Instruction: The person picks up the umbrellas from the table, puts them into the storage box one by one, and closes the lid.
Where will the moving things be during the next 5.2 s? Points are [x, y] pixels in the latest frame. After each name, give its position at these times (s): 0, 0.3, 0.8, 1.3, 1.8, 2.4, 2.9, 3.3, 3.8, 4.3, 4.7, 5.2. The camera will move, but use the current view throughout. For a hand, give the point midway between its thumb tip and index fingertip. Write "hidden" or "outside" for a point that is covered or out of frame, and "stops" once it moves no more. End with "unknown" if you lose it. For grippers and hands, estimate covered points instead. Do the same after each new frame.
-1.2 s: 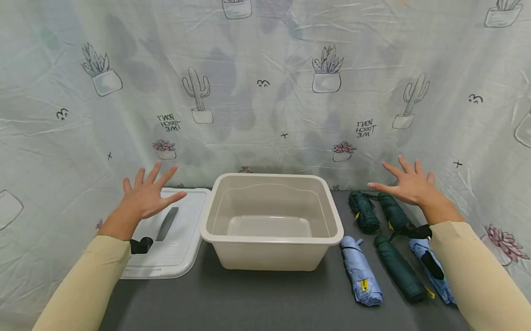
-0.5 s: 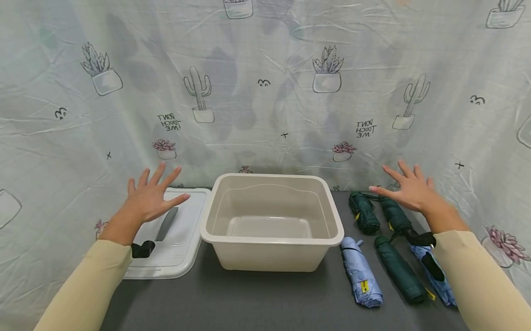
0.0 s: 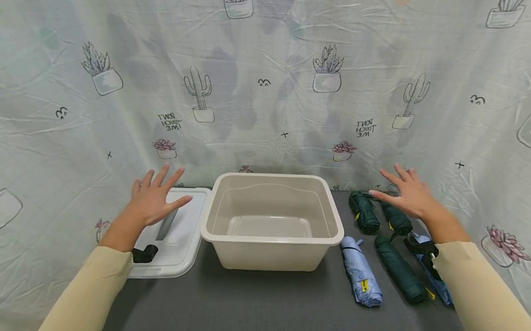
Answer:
left hand: [181, 184] [183, 187] [190, 191] [192, 192] [202, 192] [206, 198] stops
right hand: [378, 182] [376, 187] [383, 194] [392, 212] [401, 234] [405, 246] [409, 245] [412, 245] [416, 247] [415, 250] stops

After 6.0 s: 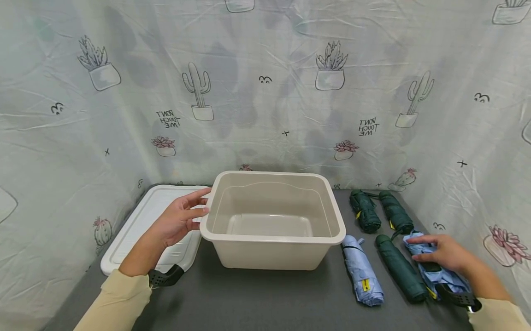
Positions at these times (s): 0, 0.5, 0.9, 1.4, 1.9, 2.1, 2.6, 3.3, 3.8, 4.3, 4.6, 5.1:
light blue folded umbrella with black patch: [435, 267] [434, 265] [434, 265] [432, 250] [420, 234] [413, 230] [393, 219] [367, 200] [342, 191] [313, 190] [292, 193] [267, 201]
right hand: [412, 252] [415, 253] [415, 259] [414, 245] [404, 227] [397, 222] [378, 211] [352, 189] [327, 181] [298, 178] [278, 182] [251, 192]

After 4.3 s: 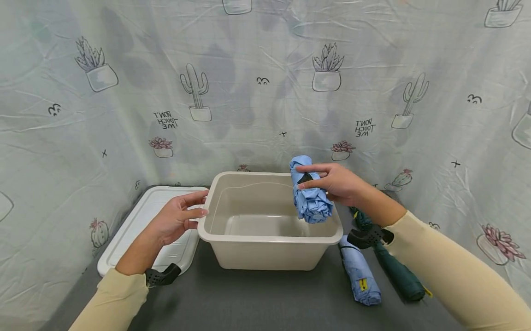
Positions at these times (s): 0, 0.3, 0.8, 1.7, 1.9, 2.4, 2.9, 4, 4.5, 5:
light blue folded umbrella with black patch: [310, 190] [290, 193] [265, 201] [245, 214] [242, 217] [235, 222] stops
right hand: [295, 179] [276, 182] [249, 193] [233, 209] [231, 214] [228, 223] [230, 224] [265, 187] [296, 185] [332, 198]

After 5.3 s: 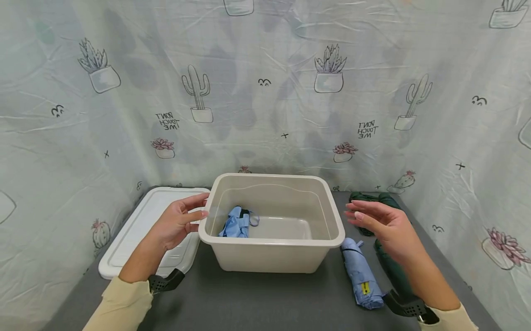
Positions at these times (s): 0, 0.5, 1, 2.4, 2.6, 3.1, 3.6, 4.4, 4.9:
dark green folded umbrella: [395, 269] [395, 269] [395, 269] [401, 272] [401, 272] [403, 271] [403, 271] [397, 265] [391, 250]
right hand: [353, 211] [377, 227] [386, 246] [388, 268] [388, 268] [393, 270] [393, 270] [390, 264] [383, 245]

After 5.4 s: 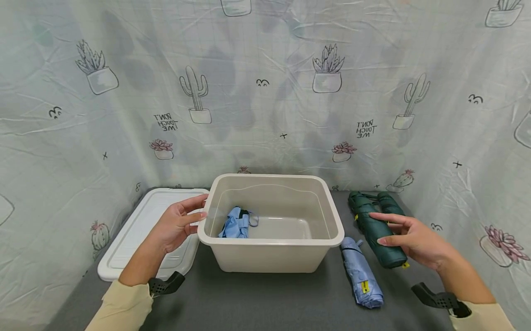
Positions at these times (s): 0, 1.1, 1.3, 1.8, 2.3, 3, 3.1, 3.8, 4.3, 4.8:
dark green folded umbrella: [381, 236] [339, 207] [329, 203] [305, 196] [284, 202] [271, 214] [269, 215] [263, 225] [256, 227] [256, 227]
right hand: [374, 228] [330, 199] [322, 195] [299, 186] [275, 193] [259, 209] [258, 211] [252, 228] [255, 224] [262, 206]

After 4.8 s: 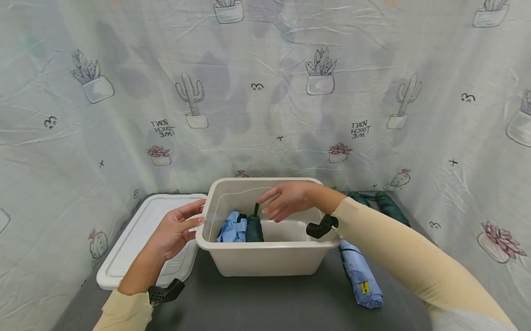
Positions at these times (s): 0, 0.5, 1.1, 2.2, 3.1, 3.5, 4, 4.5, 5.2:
right hand: [260, 209] [274, 197] [299, 194] [348, 203] [352, 256] [349, 266] stops

